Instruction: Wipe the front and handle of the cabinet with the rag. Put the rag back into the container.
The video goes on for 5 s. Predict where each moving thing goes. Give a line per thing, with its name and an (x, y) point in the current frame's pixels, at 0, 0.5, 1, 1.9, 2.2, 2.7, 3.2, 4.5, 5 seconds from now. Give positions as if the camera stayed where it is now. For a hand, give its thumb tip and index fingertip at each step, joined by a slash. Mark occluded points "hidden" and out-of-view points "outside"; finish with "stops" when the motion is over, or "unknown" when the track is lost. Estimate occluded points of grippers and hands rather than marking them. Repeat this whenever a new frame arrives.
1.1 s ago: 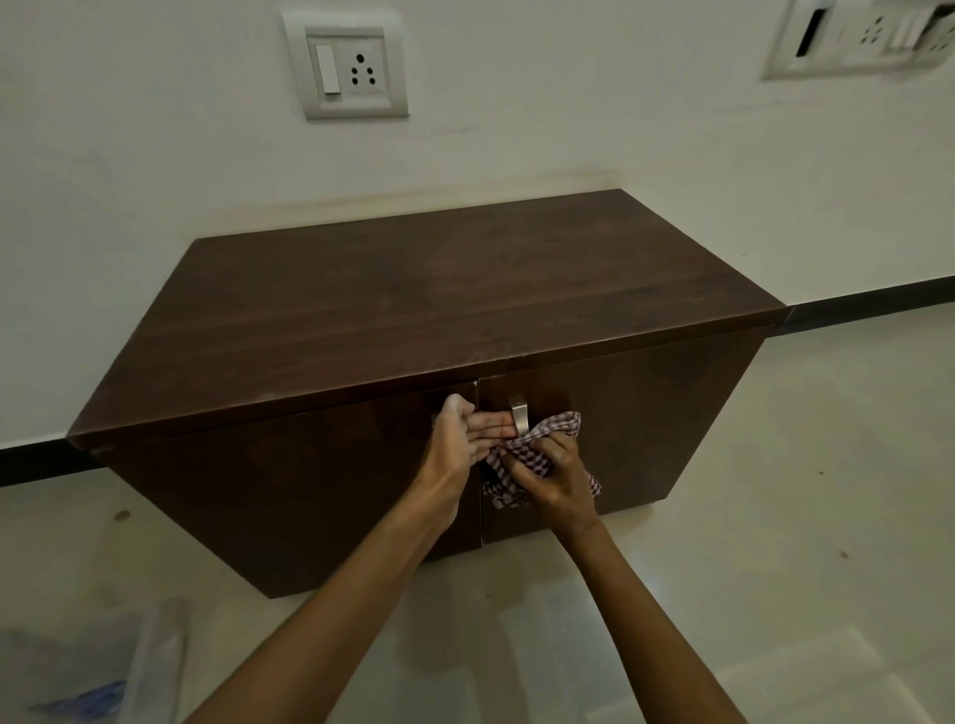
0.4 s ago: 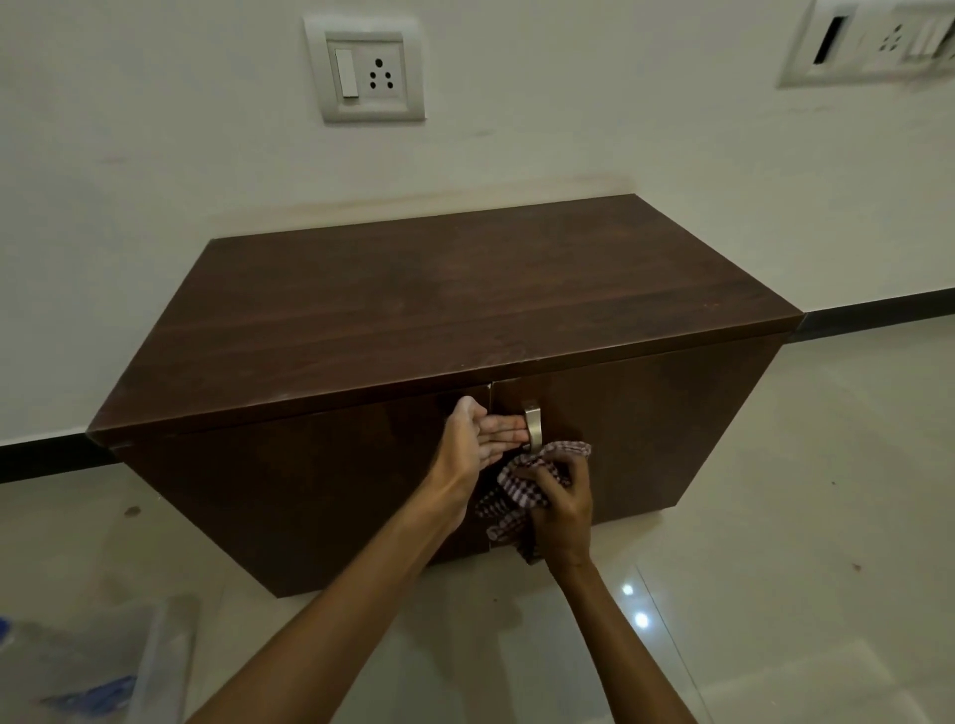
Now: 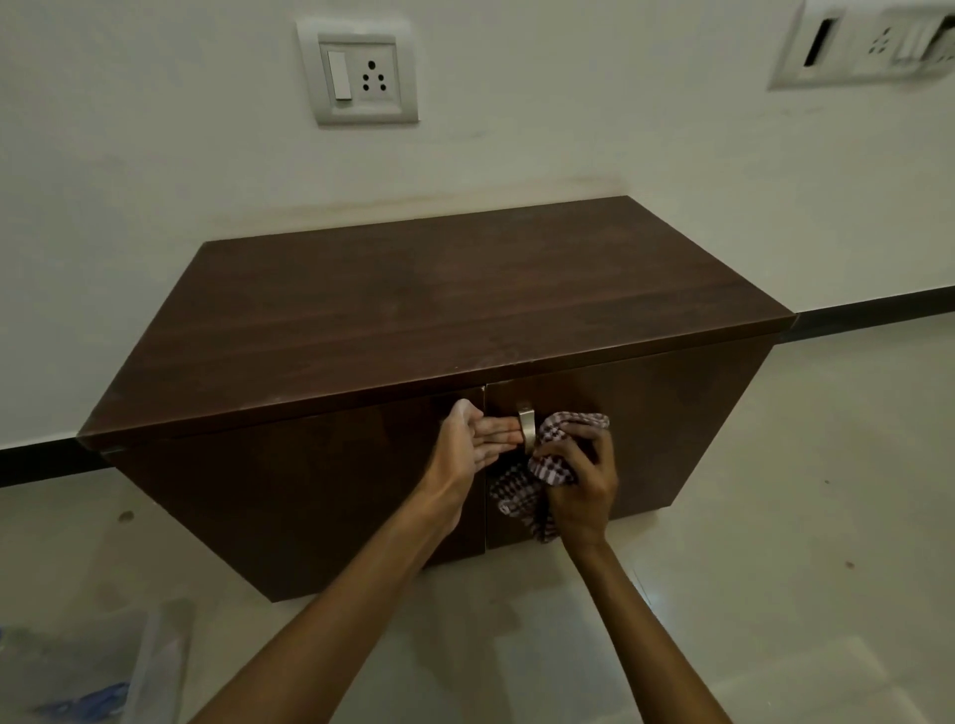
maroon and white checkered rag: (546, 467) (585, 443) (635, 422) (385, 389) (355, 386) (657, 316) (604, 161) (125, 124) (79, 147)
left hand: (472, 412)/(522, 426) (470, 410)/(522, 423) (482, 421)/(527, 432) (276, 340)/(269, 317) (305, 290)/(312, 311) (584, 281)/(579, 277) (520, 154)/(565, 214) outside/(210, 214) outside
right hand: (544, 451)/(542, 437) (573, 439)/(567, 412) (621, 420)/(637, 395) (294, 383)/(273, 335) (296, 353)/(286, 310) (650, 270)/(636, 271) (662, 72)/(621, 70) outside (267, 212)/(185, 181)

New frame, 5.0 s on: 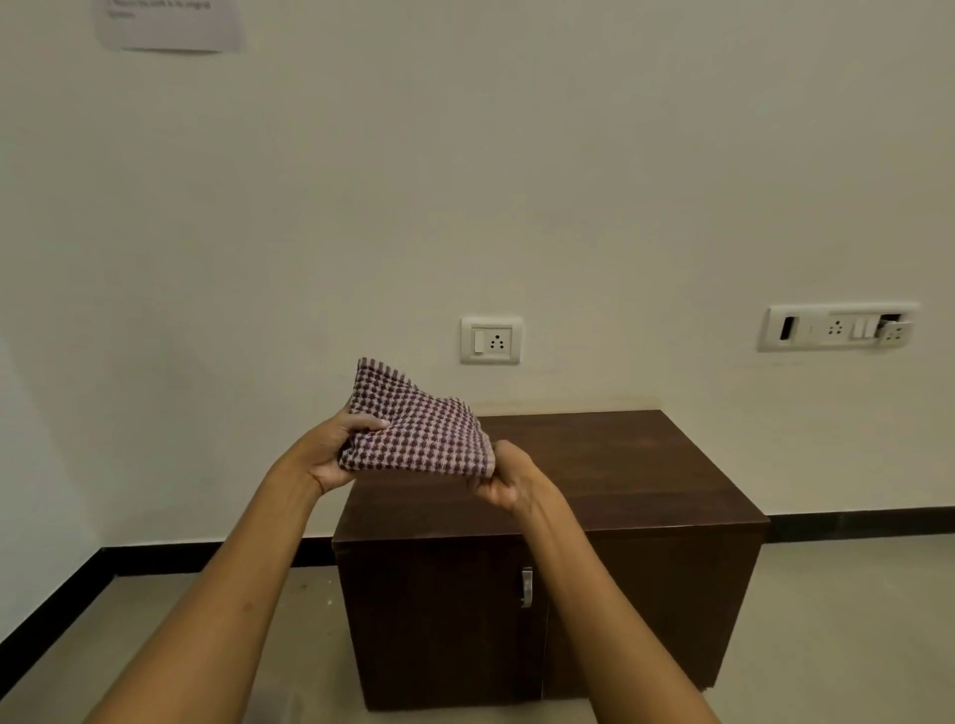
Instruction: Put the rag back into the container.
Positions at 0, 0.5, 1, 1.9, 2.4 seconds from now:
maroon and white checkered rag: (416, 428) (322, 508) outside outside outside
left hand: (391, 431)/(399, 403) (297, 484)/(299, 489) (172, 685)/(148, 691) outside outside
right hand: (469, 450)/(447, 441) (344, 481)/(366, 478) (224, 688)/(263, 660) outside outside

